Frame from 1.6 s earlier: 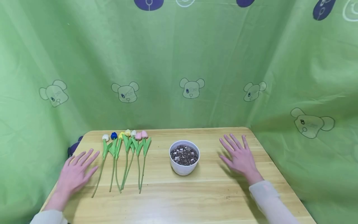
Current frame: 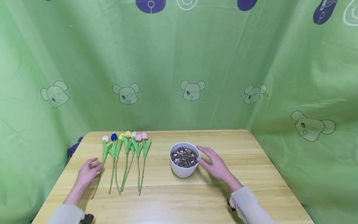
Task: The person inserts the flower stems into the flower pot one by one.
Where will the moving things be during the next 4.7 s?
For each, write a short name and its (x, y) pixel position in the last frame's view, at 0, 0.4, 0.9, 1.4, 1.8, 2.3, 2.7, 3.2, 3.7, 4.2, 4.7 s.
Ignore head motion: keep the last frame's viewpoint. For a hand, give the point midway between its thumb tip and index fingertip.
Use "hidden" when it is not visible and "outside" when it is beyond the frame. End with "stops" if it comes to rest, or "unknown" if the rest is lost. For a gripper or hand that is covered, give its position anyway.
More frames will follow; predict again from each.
pale pink-white artificial tulip: (104, 160) (105, 160) (104, 160) (104, 160) (103, 154) (108, 145) (121, 136) (141, 129) (154, 120) (164, 114) (173, 117)
left hand: (110, 160) (112, 163) (113, 165) (113, 165) (113, 159) (119, 150) (132, 143) (151, 137) (166, 128) (178, 124) (185, 126)

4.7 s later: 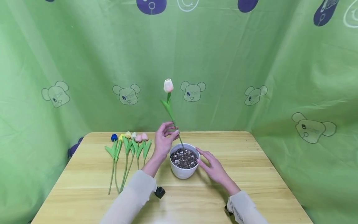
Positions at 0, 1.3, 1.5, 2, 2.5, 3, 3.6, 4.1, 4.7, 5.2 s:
pale pink-white artificial tulip: (173, 118) (177, 123) (178, 123) (181, 124) (184, 125) (188, 127) (188, 126) (187, 125) (192, 126) (192, 127)
left hand: (185, 127) (189, 131) (190, 132) (192, 133) (195, 136) (198, 139) (198, 138) (197, 136) (200, 139) (200, 142)

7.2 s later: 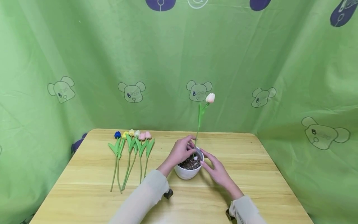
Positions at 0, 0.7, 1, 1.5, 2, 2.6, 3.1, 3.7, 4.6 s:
pale pink-white artificial tulip: (199, 125) (199, 125) (202, 126) (209, 130) (207, 130) (204, 126) (207, 127) (195, 123) (197, 123)

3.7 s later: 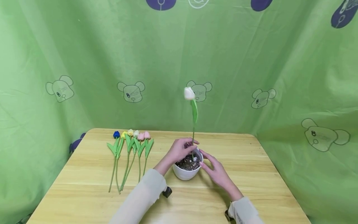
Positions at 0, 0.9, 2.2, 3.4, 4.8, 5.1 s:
pale pink-white artificial tulip: (194, 123) (196, 123) (198, 127) (199, 129) (200, 127) (202, 129)
left hand: (206, 145) (203, 141) (204, 150) stops

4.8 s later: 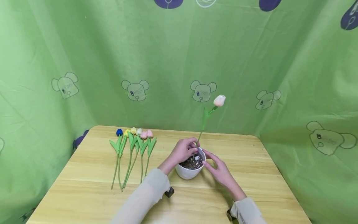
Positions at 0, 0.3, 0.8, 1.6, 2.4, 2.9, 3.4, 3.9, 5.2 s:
pale pink-white artificial tulip: (203, 127) (206, 129) (208, 131) (199, 125) (202, 124) (204, 125) (205, 129) (208, 133) (207, 131)

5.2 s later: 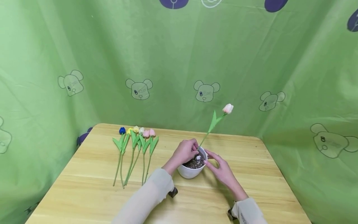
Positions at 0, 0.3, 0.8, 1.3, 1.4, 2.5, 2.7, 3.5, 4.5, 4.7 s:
pale pink-white artificial tulip: (210, 131) (209, 130) (207, 127) (205, 122) (202, 121) (198, 123) (201, 126) stops
left hand: (207, 150) (206, 150) (207, 146) (208, 140) (208, 139) (207, 144) (207, 145) (207, 147) stops

